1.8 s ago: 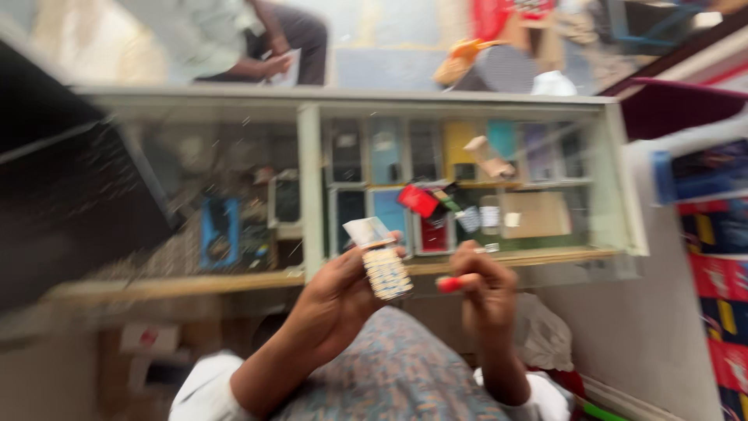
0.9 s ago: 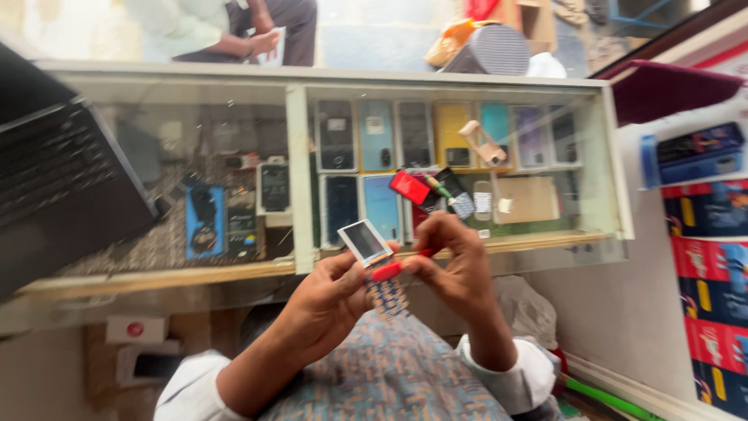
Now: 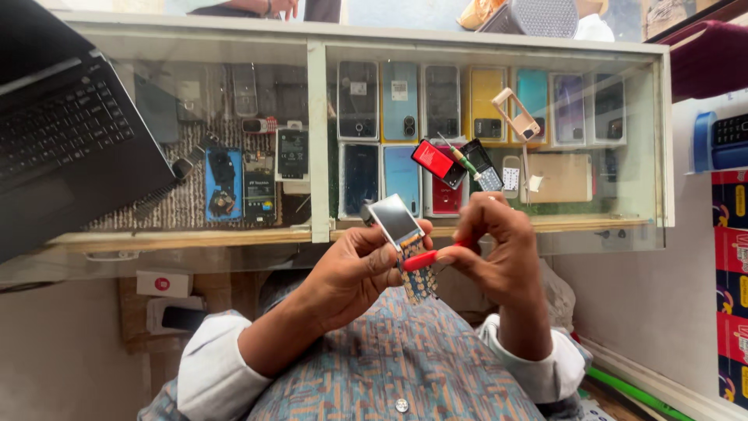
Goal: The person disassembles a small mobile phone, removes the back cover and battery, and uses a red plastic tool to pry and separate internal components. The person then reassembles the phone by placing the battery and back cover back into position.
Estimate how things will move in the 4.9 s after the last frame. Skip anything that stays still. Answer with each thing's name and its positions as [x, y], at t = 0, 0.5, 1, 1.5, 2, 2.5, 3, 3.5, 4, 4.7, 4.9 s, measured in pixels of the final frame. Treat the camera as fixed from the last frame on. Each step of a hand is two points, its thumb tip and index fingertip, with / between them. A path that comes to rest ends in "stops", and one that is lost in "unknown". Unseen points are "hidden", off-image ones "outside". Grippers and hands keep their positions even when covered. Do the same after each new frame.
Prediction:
phone circuit board with screen: [408, 243] [408, 250] [409, 257] [408, 262] [395, 261] [389, 259] [382, 251] [365, 240] [368, 235] [368, 220] [369, 218]
red plastic brush tool: [430, 257] [431, 254] [421, 267] [408, 284] [420, 276] [425, 272] [417, 270] [407, 261] [385, 277] [402, 250] [398, 252]
left hand: [391, 248]/[422, 228] [388, 254]/[422, 237] [390, 259]/[423, 243] [385, 271]/[418, 248] [382, 272]/[412, 239] [368, 264]/[402, 234] [364, 250]/[396, 222] [344, 236]/[378, 214] [346, 236]/[373, 210] [350, 222]/[378, 200] [352, 220]/[377, 198]
right hand: [434, 263]/[464, 244] [429, 268]/[462, 244] [429, 273]/[462, 247] [419, 287]/[456, 256] [424, 290]/[458, 261] [423, 288]/[457, 261] [409, 282]/[451, 263] [408, 260]/[440, 252] [395, 267]/[430, 254] [397, 253]/[434, 243] [398, 248]/[436, 236]

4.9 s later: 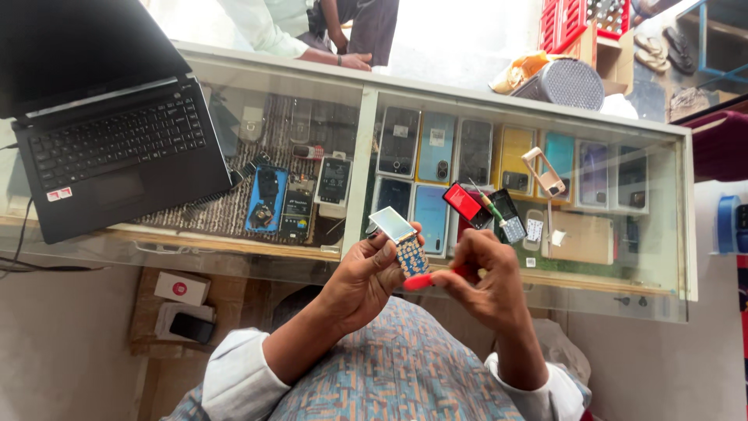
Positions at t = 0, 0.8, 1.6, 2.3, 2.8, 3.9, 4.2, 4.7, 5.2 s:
red plastic brush tool: [427, 280] [420, 283] [428, 279] [418, 280] [453, 268] [426, 284] stops
right hand: [428, 275]/[464, 270] [418, 284]/[454, 278] [428, 279]/[460, 273] [428, 273]/[456, 268] [460, 262]/[481, 264] [431, 279]/[464, 272] [433, 280]/[461, 272] [431, 270]/[460, 265] [437, 275]/[464, 268]

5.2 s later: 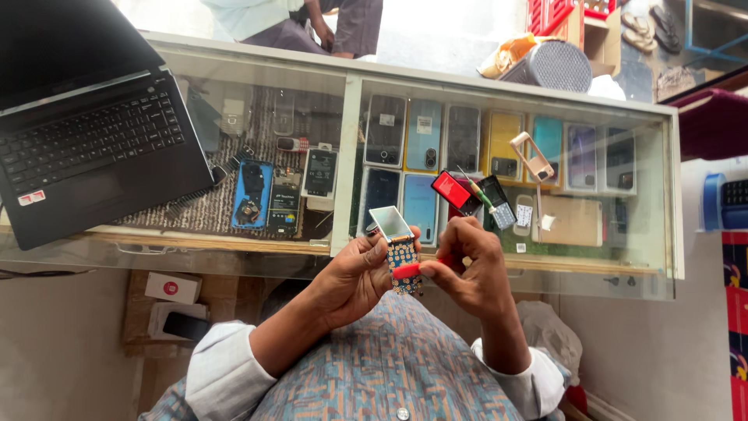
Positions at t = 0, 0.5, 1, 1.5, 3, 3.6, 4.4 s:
phone circuit board with screen: [399, 247] [398, 232] [403, 240] [422, 241] [404, 253] [404, 252] [394, 253]
red plastic brush tool: [415, 270] [489, 301] [452, 290] [481, 236] [421, 230] [419, 235] [399, 231]
left hand: [381, 236]/[411, 230] [378, 221]/[410, 220] [375, 222]/[416, 234] [376, 257]/[372, 273] [412, 246]/[423, 232] [408, 247]/[416, 233] [397, 247]/[404, 231]
right hand: [426, 266]/[453, 257] [433, 300]/[463, 255] [423, 255]/[431, 247] [444, 243]/[451, 243] [430, 222]/[449, 210] [426, 225]/[444, 232] [408, 222]/[433, 227]

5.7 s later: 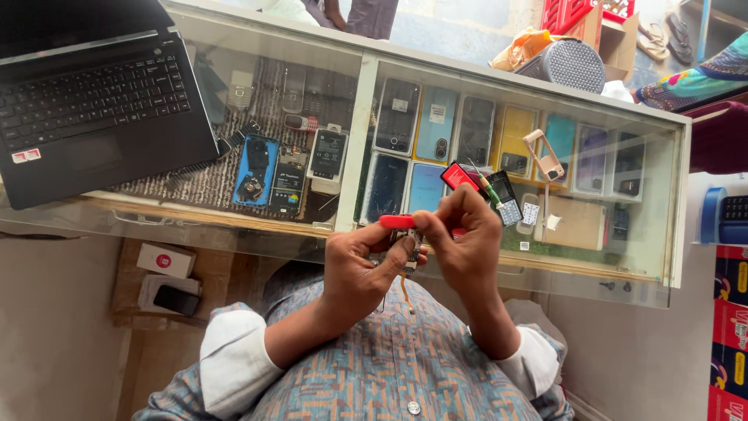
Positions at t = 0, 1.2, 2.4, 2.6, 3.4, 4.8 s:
phone circuit board with screen: [406, 246] [404, 234] [417, 237] [419, 238] [467, 276] outside
red plastic brush tool: [408, 222] [428, 214] [444, 229] [499, 222] [525, 242] outside
left hand: [410, 237]/[418, 225] [407, 226]/[421, 222] [419, 232]/[428, 231] [421, 230]/[431, 232] [473, 271]/[481, 268] outside
right hand: [422, 213]/[445, 222] [438, 210]/[451, 219] [460, 218]/[467, 224] [489, 210]/[493, 218] [537, 242]/[528, 242] outside

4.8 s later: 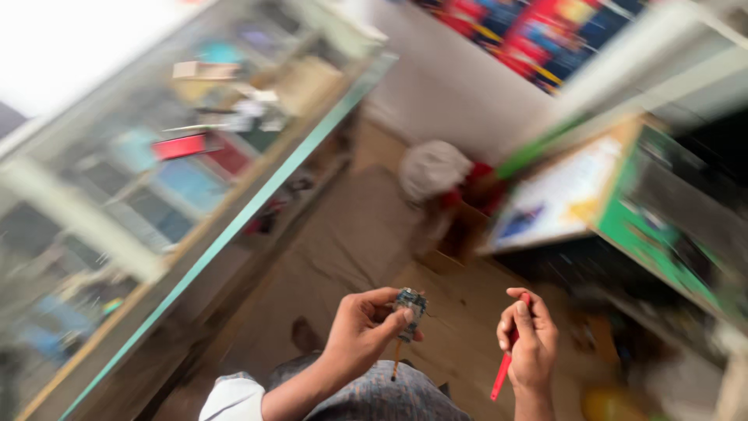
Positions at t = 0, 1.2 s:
phone circuit board with screen: [408, 313] outside
red plastic brush tool: [508, 351] outside
left hand: [411, 315]/[418, 312] outside
right hand: [520, 302]/[509, 292] outside

